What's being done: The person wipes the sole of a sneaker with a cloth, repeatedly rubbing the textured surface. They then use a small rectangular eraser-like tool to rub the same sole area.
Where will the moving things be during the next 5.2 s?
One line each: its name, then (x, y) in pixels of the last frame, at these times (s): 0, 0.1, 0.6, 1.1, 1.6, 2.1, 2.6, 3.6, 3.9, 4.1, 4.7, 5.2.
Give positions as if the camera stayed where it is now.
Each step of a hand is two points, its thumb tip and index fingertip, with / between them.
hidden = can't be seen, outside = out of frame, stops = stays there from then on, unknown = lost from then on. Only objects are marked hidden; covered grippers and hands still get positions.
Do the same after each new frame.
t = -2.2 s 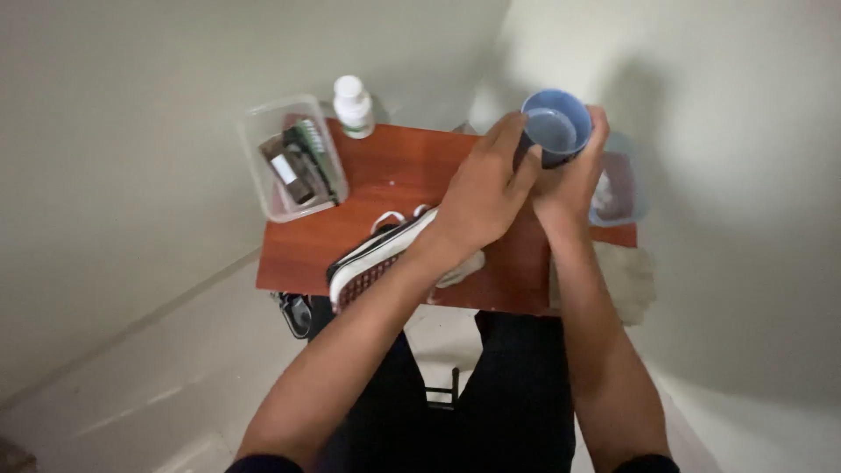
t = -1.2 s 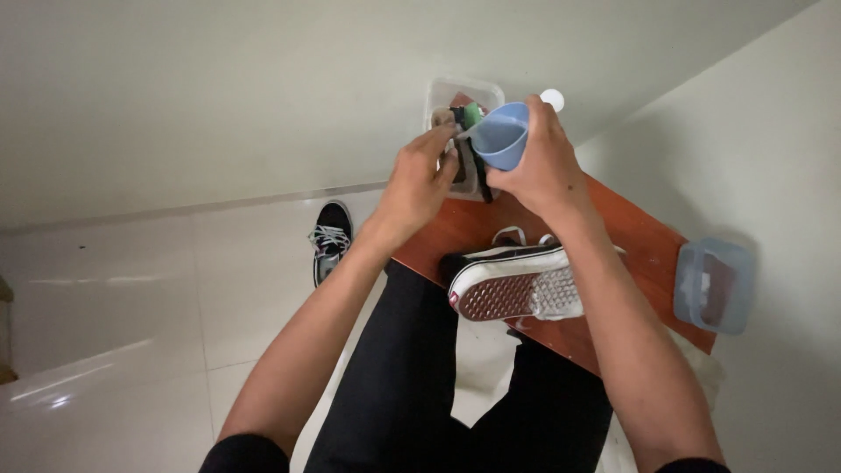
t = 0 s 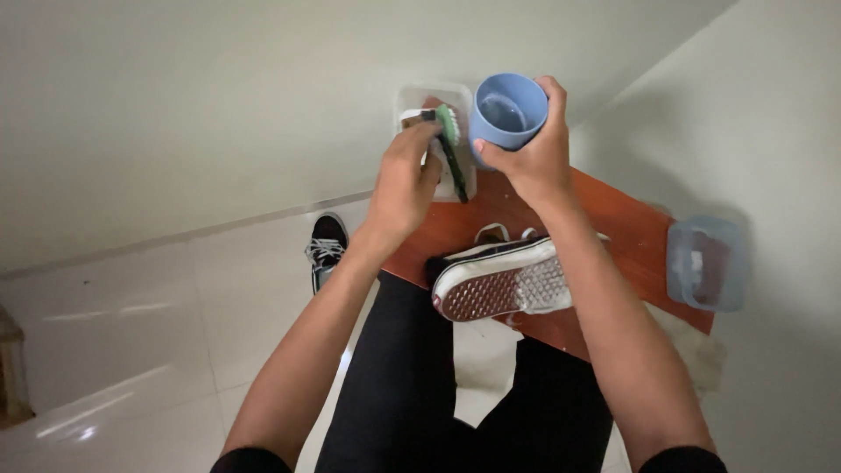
blue plastic cup: (507, 116) (525, 119) (658, 180) (672, 221) stops
beige cloth: (689, 349) (689, 349) (689, 349) (689, 349) (689, 349) (689, 349) (684, 353) (565, 237) (546, 242) (531, 270) (656, 289) (594, 289)
black sneaker with brown sole: (506, 280) (506, 280) (506, 280) (506, 280) (506, 280) (506, 280) (506, 280) (513, 281) (508, 284) (506, 285) (531, 251) (540, 264)
left hand: (430, 157)/(441, 128) (448, 159)/(463, 127) (668, 199)/(662, 169) (722, 229)/(695, 235) (700, 256)/(697, 215) (663, 357)/(657, 347) (683, 382)/(685, 354) (478, 294)/(501, 272) (478, 286)/(500, 269) (472, 287)/(499, 266) (498, 304)/(486, 234) (510, 310)/(499, 251)
right hand: (478, 143)/(532, 83) (494, 147)/(552, 89) (623, 187)/(703, 168) (643, 228)/(714, 219) (649, 252)/(744, 249) (631, 356)/(685, 339) (670, 371)/(691, 356) (581, 238)/(566, 211) (560, 257)/(544, 226) (536, 281)/(520, 251) (676, 285)/(720, 275) (602, 299)/(629, 286)

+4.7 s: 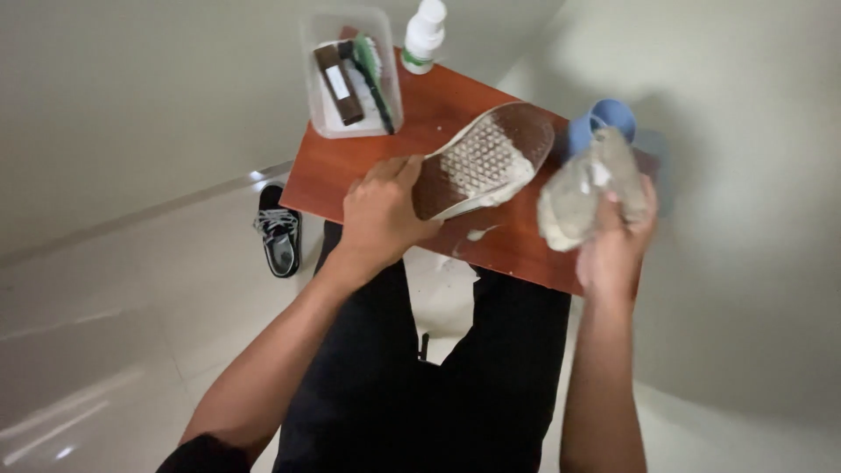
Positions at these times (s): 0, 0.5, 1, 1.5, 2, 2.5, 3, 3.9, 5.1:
beige cloth: (589, 191) (538, 197) (552, 229) (586, 241) (611, 282) (656, 340) outside (611, 322) (579, 295)
black sneaker with brown sole: (467, 167) (475, 176) (475, 189) (498, 191) (486, 212) stops
left hand: (442, 227)/(422, 158) (454, 232)/(435, 170) (430, 232)/(447, 179) (468, 241)/(468, 190) (516, 307)/(516, 257) (545, 322)/(552, 306) (659, 270)/(666, 265) (592, 232)/(546, 211) (537, 292)/(524, 240)
right hand: (607, 184)/(646, 170) (542, 211)/(567, 197) (569, 212)/(568, 196) (608, 227)/(581, 216) (615, 267)/(573, 229) (608, 319)/(608, 287) (634, 275)/(634, 248) (589, 251)/(604, 240) (545, 291)/(546, 251)

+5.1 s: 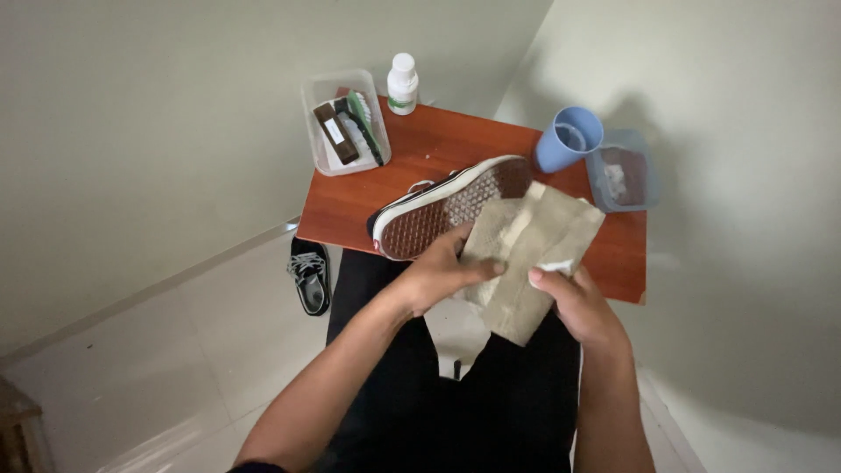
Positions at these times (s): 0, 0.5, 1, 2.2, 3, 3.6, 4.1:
beige cloth: (530, 258) (522, 275) (551, 247) (550, 220) (516, 238) (535, 268) (465, 248)
black sneaker with brown sole: (440, 209) (440, 209) (440, 209) (462, 184) (459, 197) stops
left hand: (510, 271)/(501, 233) (511, 278)/(495, 256) (491, 280)/(499, 243) (427, 259)/(419, 190) (481, 232)/(477, 214) (501, 224)/(545, 219) (483, 247)/(518, 241)
right hand: (535, 280)/(535, 246) (538, 275)/(533, 261) (548, 241)/(555, 232) (545, 199)/(548, 189) (545, 226)/(545, 222) (534, 240)/(522, 232) (474, 347)/(487, 288)

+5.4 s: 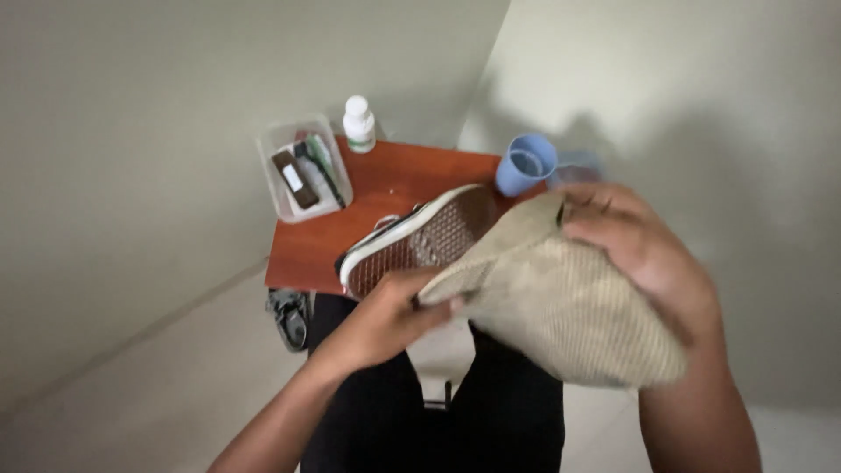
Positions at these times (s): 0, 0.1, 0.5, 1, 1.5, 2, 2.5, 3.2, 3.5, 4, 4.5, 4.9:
beige cloth: (565, 292) (565, 274) (488, 247) (474, 235) (474, 237) (504, 235) (471, 231) (507, 204) (521, 200) (498, 224) (445, 217) (485, 228)
black sneaker with brown sole: (414, 243) (414, 243) (414, 243) (414, 243) (414, 243) (414, 243) (414, 243) (414, 243) (414, 243) (429, 228) (414, 229) (418, 231)
left hand: (464, 305)/(471, 296) (467, 293)/(428, 312) (445, 205)/(444, 212) (425, 224)/(424, 213) (406, 219)/(362, 177) (416, 204)/(394, 216) (447, 164)/(498, 179) (490, 189)/(491, 150) (482, 215)/(504, 181) (409, 298)/(392, 220) (382, 291)/(385, 231) (386, 288)/(389, 232)
right hand: (557, 230)/(526, 222) (576, 184)/(552, 181) (623, 234)/(568, 204) (555, 248)/(575, 196) (516, 257)/(535, 178) (595, 172)/(597, 166) (445, 255)/(446, 214) (517, 201)/(519, 175) (593, 188)/(539, 184) (494, 234)/(514, 225) (450, 241)/(455, 211) (485, 239)/(499, 216)

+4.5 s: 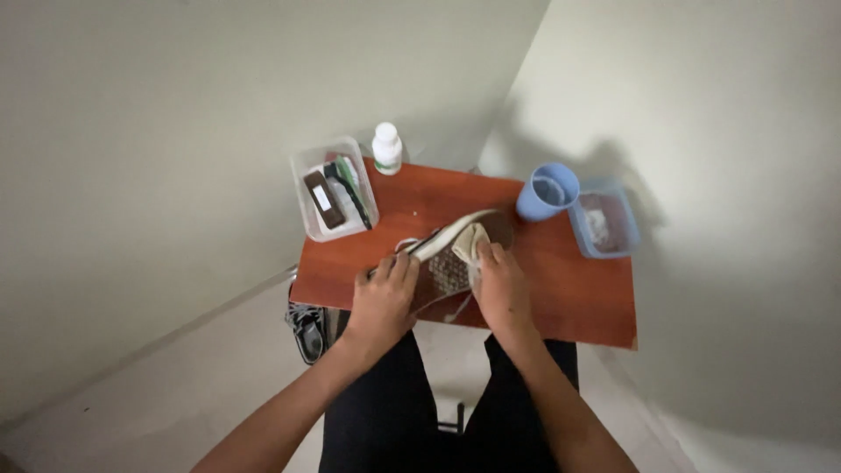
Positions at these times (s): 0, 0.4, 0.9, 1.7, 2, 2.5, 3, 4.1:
beige cloth: (472, 247) (511, 260) (475, 257) (480, 279) (491, 266) (469, 278) (450, 280) (488, 274)
right hand: (475, 271)/(482, 242) (511, 271)/(525, 249) (476, 279)/(478, 250) (481, 282)/(482, 261) (472, 281)/(497, 257) (459, 281)/(476, 266) (457, 292)/(455, 260) (502, 294)/(491, 261)

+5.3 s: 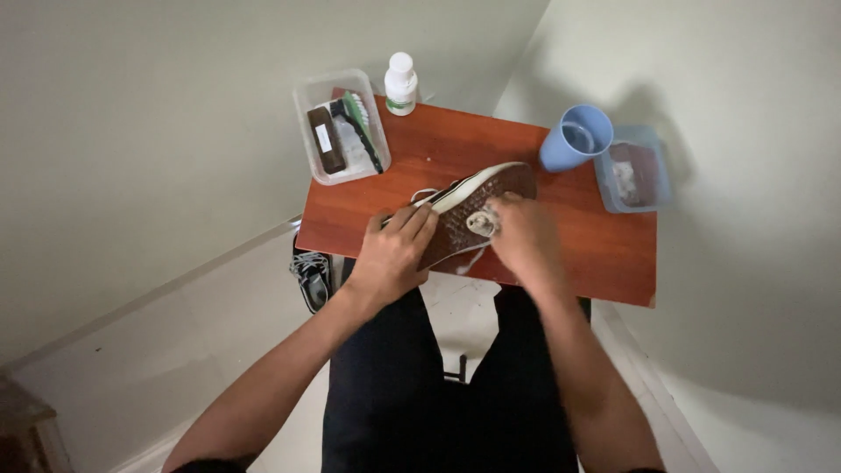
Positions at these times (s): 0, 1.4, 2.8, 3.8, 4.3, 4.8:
beige cloth: (484, 222) (517, 267) (487, 240) (505, 243) (466, 233) (490, 218)
left hand: (419, 265)/(435, 215) (541, 310)/(520, 256) (420, 263)/(437, 208) (422, 251)/(438, 208) (425, 263)/(433, 212) (423, 265)/(427, 215)
right hand: (500, 237)/(486, 213) (542, 282)/(517, 245) (470, 224)/(490, 221) (520, 253)/(497, 226) (483, 244)/(461, 222) (488, 222)/(500, 217)

